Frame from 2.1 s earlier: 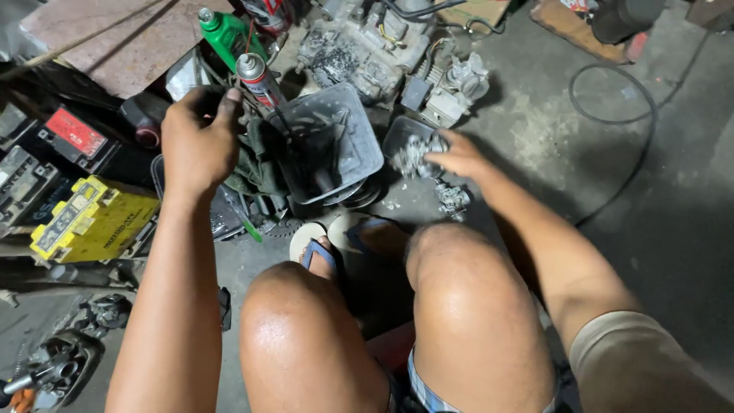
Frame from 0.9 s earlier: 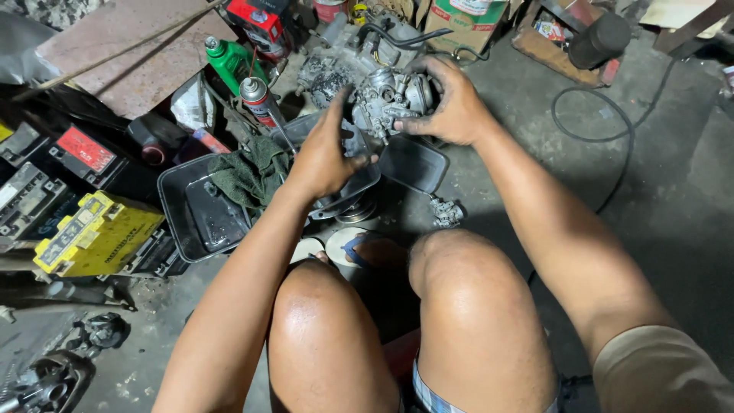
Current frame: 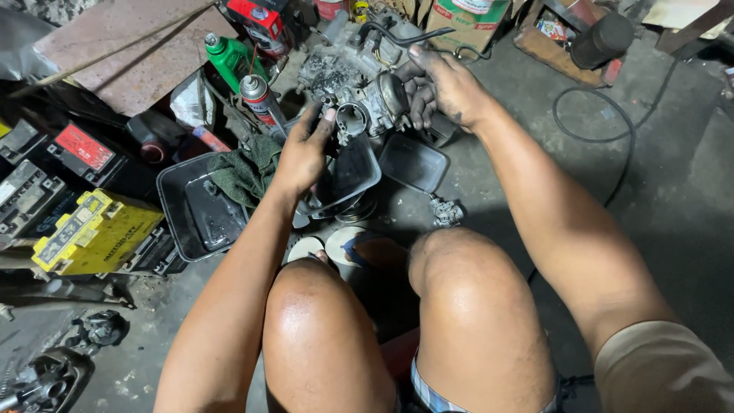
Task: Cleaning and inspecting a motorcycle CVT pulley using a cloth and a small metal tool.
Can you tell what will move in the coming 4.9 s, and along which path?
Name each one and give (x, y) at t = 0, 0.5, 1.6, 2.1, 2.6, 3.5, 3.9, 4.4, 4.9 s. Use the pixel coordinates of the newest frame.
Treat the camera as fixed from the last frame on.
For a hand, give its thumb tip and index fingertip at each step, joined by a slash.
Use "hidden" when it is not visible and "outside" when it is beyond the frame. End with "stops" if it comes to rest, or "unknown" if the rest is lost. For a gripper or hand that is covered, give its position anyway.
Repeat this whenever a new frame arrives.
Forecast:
silver metal carburetor: (374, 106) (358, 104) (250, 110) (203, 124) (151, 131) (111, 121) (119, 114) stops
black and red handled screwdriver: hidden hidden hidden hidden (314, 174) (225, 73) (191, 129) (208, 132) (206, 128)
left hand: (331, 111)/(319, 98) (316, 113)/(317, 103) (166, 63)/(247, 95) (138, 86)/(205, 99) (97, 104)/(143, 108) (46, 97)/(89, 102) (62, 90)/(102, 96) (65, 101)/(104, 100) (64, 96)/(97, 110)
right hand: (415, 49)/(401, 80) (396, 57)/(389, 81) (241, 56)/(252, 80) (120, 63)/(204, 95) (315, 155)/(322, 147) (252, 85)/(235, 52) (232, 126)/(218, 94) (236, 140)/(219, 107) (236, 137)/(219, 107)

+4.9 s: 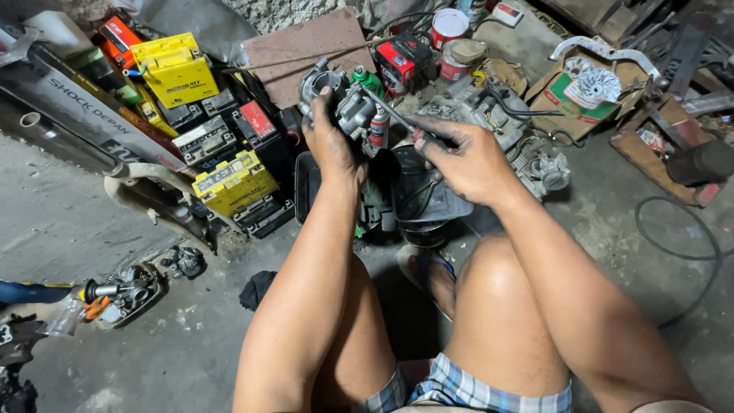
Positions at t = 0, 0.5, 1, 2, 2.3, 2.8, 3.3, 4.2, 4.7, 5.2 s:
silver metal carburetor: (339, 102) (331, 101) (325, 99) (355, 102) (369, 98) (403, 103) (411, 119) stops
black and red handled screwdriver: (413, 128) (405, 132) (402, 133) (423, 165) (429, 157) (427, 174) (425, 190) stops
dark green cloth: (376, 197) (376, 197) (376, 197) (376, 197) (376, 197) (376, 197) (376, 177) (377, 169) (381, 167) (387, 169)
left hand: (326, 85)/(322, 98) (321, 83)/(305, 101) (315, 75)/(295, 96) (347, 87)/(324, 99) (369, 86)/(341, 94) (410, 102)/(381, 82) (368, 149)/(335, 137) (358, 165)/(342, 158) (362, 165)/(351, 160) (388, 182)/(383, 177)
right hand: (414, 141)/(408, 118) (405, 140)/(401, 119) (411, 147)/(407, 128) (425, 175)/(421, 167) (432, 159)/(429, 153) (412, 128)/(413, 95) (419, 145)/(435, 125) (416, 141)/(430, 126) (410, 139)/(425, 123) (419, 140)/(433, 127)

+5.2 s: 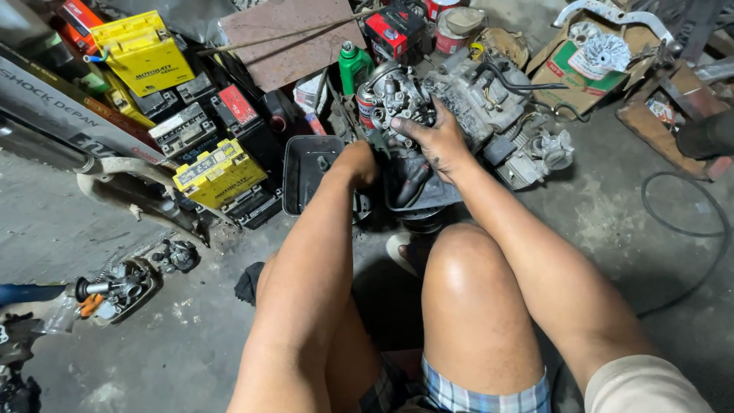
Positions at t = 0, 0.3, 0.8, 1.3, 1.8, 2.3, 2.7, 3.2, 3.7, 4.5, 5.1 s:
silver metal carburetor: (396, 100) (392, 102) (405, 99) (483, 97) (532, 144) (508, 167) (489, 187) (482, 200) (478, 195) (477, 199) (473, 202)
dark green cloth: (374, 155) (367, 170) (366, 180) (351, 176) stops
round metal CVT pulley: (422, 221) (422, 221) (422, 221) (422, 221) (422, 221) (422, 221) (422, 221) (422, 221) (416, 226) (428, 209) (438, 208)
left hand: (374, 170)/(369, 165) (377, 151)/(373, 135) (368, 164)/(365, 163) (482, 74)/(443, 85) (536, 135)/(504, 130) (514, 178)/(479, 167) (502, 192)/(474, 186) (475, 199)/(458, 200) (444, 229)/(435, 233) (428, 221)/(428, 222) (448, 210)/(445, 200)
right hand: (402, 124)/(418, 109) (378, 126)/(396, 106) (406, 123)/(424, 105) (469, 123)/(491, 93) (507, 163)/(537, 146) (494, 184)/(515, 174) (485, 199)/(494, 191) (482, 216)/(492, 205) (479, 207)/(488, 201) (467, 209)/(484, 204) (476, 214)/(488, 215)

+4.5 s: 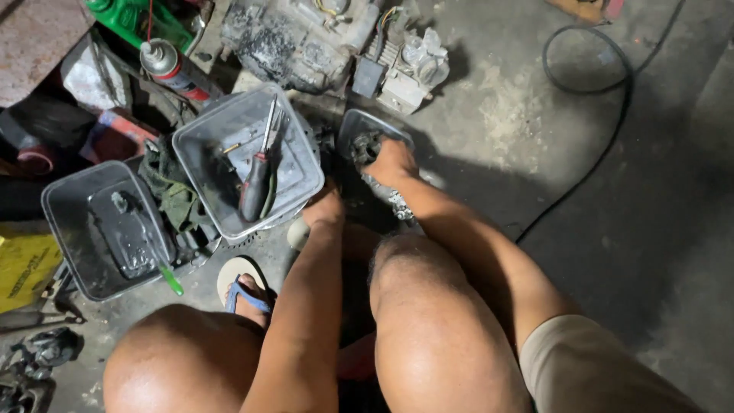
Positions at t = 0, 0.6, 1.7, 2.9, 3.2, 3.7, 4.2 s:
round metal CVT pulley: (325, 172) (337, 166) (355, 93) outside outside outside (90, 150)
left hand: (328, 190)/(328, 190) (345, 167)/(338, 156) (340, 112)/(316, 112) outside outside outside outside/(8, 126)
right hand: (359, 166)/(380, 149) (377, 163)/(391, 156) (399, 97)/(394, 93) (79, 117)/outside (43, 141)/outside (43, 236)/outside (45, 199)/(87, 187)

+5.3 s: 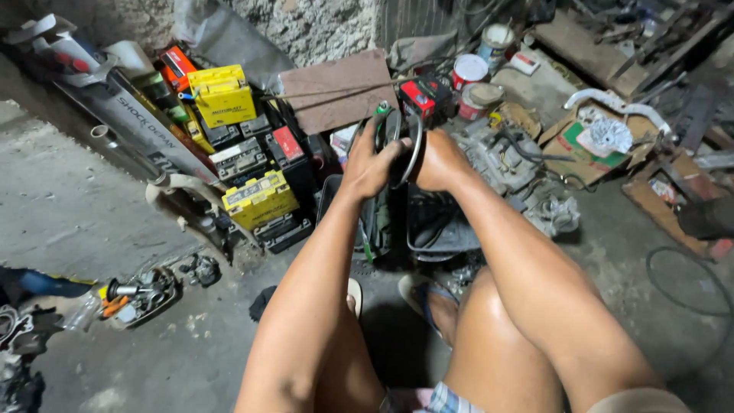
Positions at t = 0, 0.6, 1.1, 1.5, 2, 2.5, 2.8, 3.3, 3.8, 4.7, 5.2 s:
round metal CVT pulley: (404, 147) (394, 161) (383, 174) (380, 184) (379, 175) (384, 164) (396, 168) (376, 160) (380, 163) (391, 193) (372, 180)
left hand: (409, 140)/(384, 113) (404, 165)/(384, 120) (386, 150)/(382, 129) (372, 143)/(376, 141) (370, 132)/(368, 136) (394, 168)/(365, 126) (398, 199)/(386, 119) (379, 151)/(361, 123) (379, 155)/(367, 133) (382, 129)/(392, 163) (348, 102)/(357, 143)
right hand: (392, 166)/(401, 166) (394, 173)/(404, 169) (380, 190)/(379, 183) (374, 194)/(377, 190) (377, 190)/(383, 190) (378, 179)/(383, 176) (393, 184)/(397, 174) (404, 180)/(396, 160) (390, 175)/(395, 173) (391, 211)/(395, 198) (377, 195)/(380, 161)

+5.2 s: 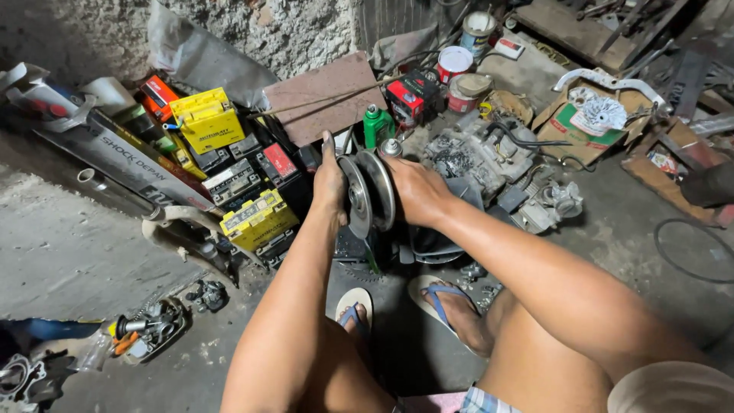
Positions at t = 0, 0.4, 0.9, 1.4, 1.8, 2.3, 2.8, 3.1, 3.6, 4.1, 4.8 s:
round metal CVT pulley: (368, 193) (361, 194) (357, 182) (358, 179) (376, 191) (383, 162) (376, 169) (381, 169) (367, 170) (375, 172) (378, 172)
left hand: (335, 120)/(349, 157) (333, 131)/(360, 155) (322, 135)/(354, 157) (324, 132)/(350, 150) (350, 130)/(377, 156) (374, 131)/(373, 143) (389, 185)/(375, 134) (390, 181)/(367, 134) (376, 167)/(358, 137) (383, 160)/(363, 141) (385, 175)/(359, 139)
right hand: (375, 206)/(374, 171) (372, 210)/(375, 196) (399, 193)/(374, 157) (370, 188)/(375, 174) (377, 207)/(382, 196) (393, 192)/(409, 175) (384, 185)/(407, 183) (383, 195)/(397, 181) (372, 191)/(386, 177) (387, 203)/(390, 172) (401, 208)/(412, 211)

